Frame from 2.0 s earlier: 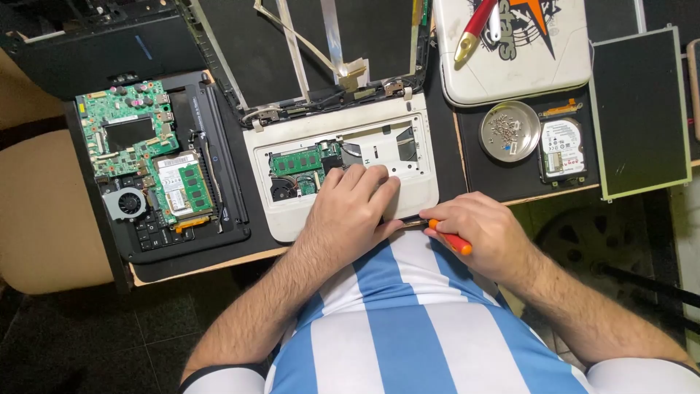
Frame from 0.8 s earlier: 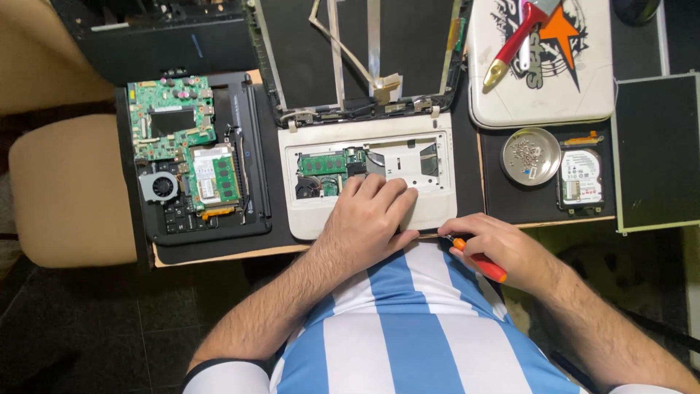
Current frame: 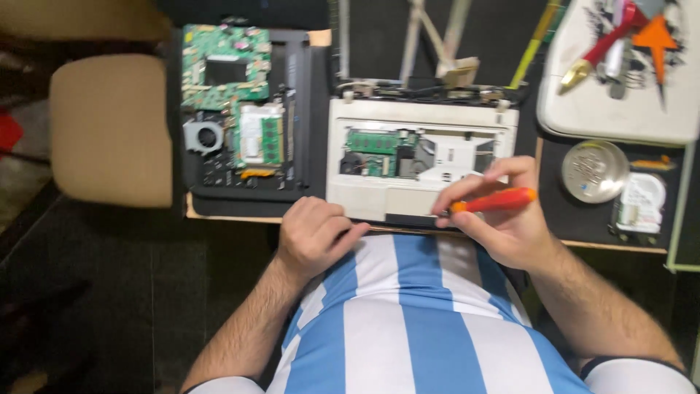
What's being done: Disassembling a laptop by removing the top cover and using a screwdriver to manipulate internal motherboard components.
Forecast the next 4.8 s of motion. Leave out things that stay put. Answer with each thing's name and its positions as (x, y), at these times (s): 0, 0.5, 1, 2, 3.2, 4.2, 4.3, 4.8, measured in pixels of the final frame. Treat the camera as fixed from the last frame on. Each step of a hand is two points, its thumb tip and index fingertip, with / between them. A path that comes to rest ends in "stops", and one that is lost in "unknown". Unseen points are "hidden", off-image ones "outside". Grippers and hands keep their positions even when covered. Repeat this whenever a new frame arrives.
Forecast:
orange-handled screwdriver: (487, 202) (373, 209) (378, 233) (363, 274) (331, 137) (306, 136) (300, 133) (328, 113)
left hand: (367, 221)/(349, 229) (333, 215)/(319, 203) (334, 215)/(319, 198) (334, 214)/(321, 196) (340, 214)/(318, 187) (346, 216)/(321, 183) stops
right hand: (452, 215)/(486, 183) (355, 219)/(365, 203) (356, 233)/(366, 228) (336, 252)/(339, 251) (321, 159)/(320, 136) (305, 164)/(313, 140) (300, 160)/(309, 138) (320, 142)/(320, 114)

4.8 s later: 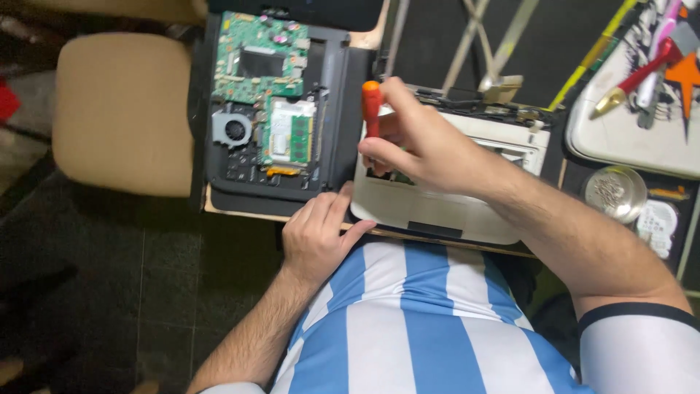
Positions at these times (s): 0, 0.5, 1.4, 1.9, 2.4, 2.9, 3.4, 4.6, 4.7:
orange-handled screwdriver: (372, 115) (614, 192) (591, 202) (557, 201) (591, 191) (556, 185) (556, 169) stops
white laptop palmrest cover: (443, 200) (443, 200) (443, 200) (443, 200) (443, 200) (443, 200) (448, 174) stops
left hand: (375, 220)/(351, 185) (419, 228)/(420, 196) (433, 235)/(430, 192) (432, 233)/(429, 192) (433, 236)/(427, 194) (434, 238)/(429, 193) (434, 239)/(424, 189) (421, 240)/(409, 190) (422, 239)/(409, 190)
right hand: (362, 144)/(364, 115) (581, 183)/(609, 177) (560, 191)/(580, 194) (538, 193)/(559, 191) (562, 188)/(576, 185) (546, 202)/(568, 173) (461, 243)/(478, 190) (477, 243)/(494, 200) (476, 245)/(496, 197)

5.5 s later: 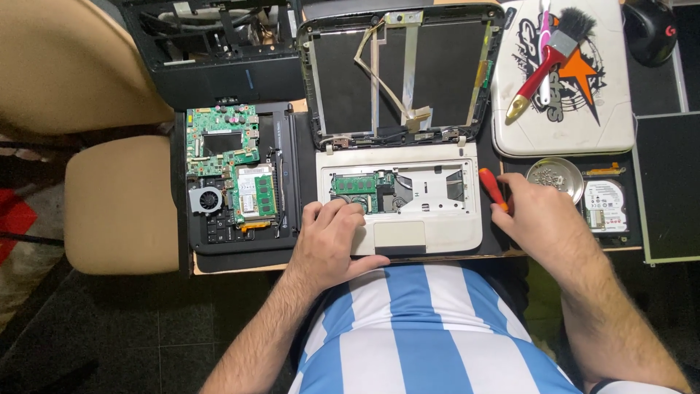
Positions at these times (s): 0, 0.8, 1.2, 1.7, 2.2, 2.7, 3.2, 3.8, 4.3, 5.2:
orange-handled screwdriver: (493, 192) (316, 155) (306, 160) (287, 179) (273, 167) (279, 156) (529, 124) (522, 171) (525, 177) (525, 186)
left hand: (389, 263)/(362, 219) (390, 258)/(357, 231) (387, 258)/(357, 231) (387, 260)/(359, 232) (390, 259)/(359, 233) (391, 260)/(360, 233) (393, 259)/(360, 230) (386, 262)/(354, 236) stops
right hand: (497, 207)/(505, 180) (315, 175)/(313, 161) (310, 178)/(309, 162) (299, 194)/(297, 179) (289, 185)/(286, 171) (289, 176)/(288, 164) (494, 132)/(513, 108) (493, 176)/(513, 166) (497, 181)/(517, 173) (497, 186)/(515, 180)

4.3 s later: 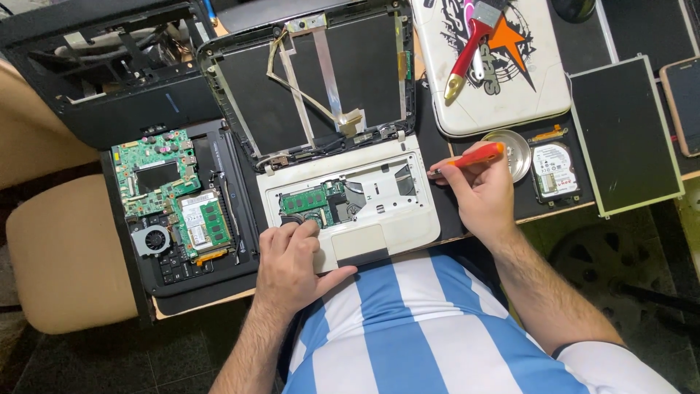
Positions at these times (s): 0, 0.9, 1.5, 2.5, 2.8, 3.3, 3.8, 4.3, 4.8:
orange-handled screwdriver: (472, 158) (474, 167) (444, 159) (427, 156) (427, 156) (427, 156) (436, 169) (444, 154) (247, 167)
left hand: (354, 267)/(316, 250) (355, 269)/(314, 250) (354, 270)/(314, 255) (329, 272)/(266, 242) (331, 276)/(268, 244) (330, 276)/(276, 244) (329, 279)/(272, 245) (327, 277)/(267, 246) (325, 275)/(268, 245)
right hand: (447, 167)/(465, 155) (449, 171)/(465, 162) (441, 181)/(450, 140) (408, 253)/(399, 212) (407, 249)/(398, 213) (399, 262)/(393, 210) (440, 191)/(451, 175) (430, 182)/(435, 164) (240, 191)/(237, 179)

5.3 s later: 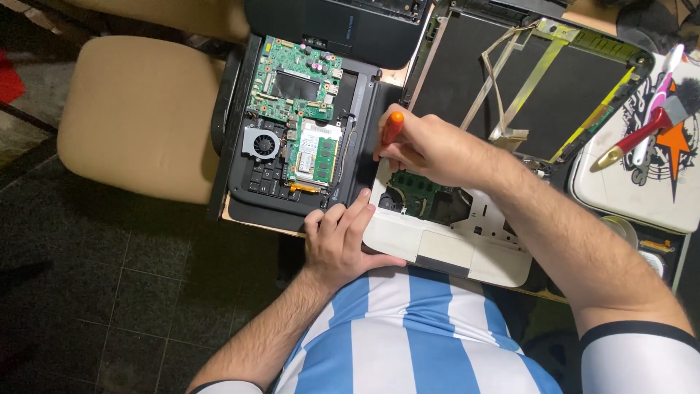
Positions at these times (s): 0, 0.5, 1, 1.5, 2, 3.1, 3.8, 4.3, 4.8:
orange-handled screwdriver: (390, 130) (376, 141) (378, 133) (378, 124) (380, 130) (596, 234) stops
white laptop palmrest cover: (454, 214) (455, 214) (457, 213) (454, 214) (454, 213) (452, 216) (452, 217) (463, 237) (506, 220)
left hand: (406, 263)/(371, 208) (405, 264)/(372, 209) (407, 265)/(373, 210) (407, 266)/(373, 211) (408, 268)/(373, 211) (391, 256)/(360, 214) (363, 225)/(367, 207) (371, 244)/(373, 215) (412, 93)/(403, 60)
right hand: (382, 153)/(380, 142) (382, 161)/(376, 150) (387, 159)/(375, 146) (377, 151)/(370, 135) (376, 158)/(374, 144) (547, 252)/(551, 236) (520, 277)/(538, 247) (531, 294)/(524, 262) (575, 290)/(569, 258)

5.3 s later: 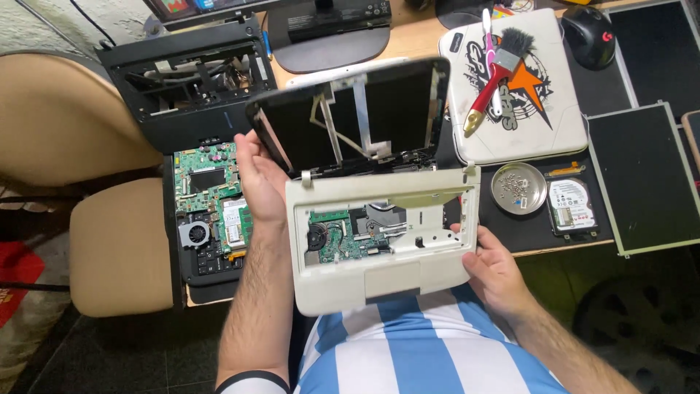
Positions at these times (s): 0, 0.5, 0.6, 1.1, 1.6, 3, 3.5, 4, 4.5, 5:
white laptop palmrest cover: (384, 240) (559, 207) (527, 131) (363, 63) (337, 44) (329, 41) (327, 34) stops
small laptop with gray star-sticker lid: (350, 120) (367, 193) (352, 200) (366, 203) (366, 197) (363, 193) (368, 196) (368, 190) (354, 109) (350, 104)
left hand: (237, 140)/(271, 127) (226, 182)/(283, 208) (228, 190)/(287, 217) (226, 215)/(296, 224) (237, 219)/(296, 216) (252, 240)/(297, 216) (279, 254)/(301, 210) (269, 246)/(301, 198) (258, 73)/(286, 109) (313, 132)/(313, 121)
right hand: (464, 254)/(455, 226) (617, 207)/(609, 177) (609, 162)/(605, 131) (445, 69)/(446, 56) (409, 59)/(409, 48) (363, 91)/(369, 59) (554, 173)/(559, 197) (384, 271)/(377, 243) (375, 272)/(374, 239) (375, 272)/(374, 238)

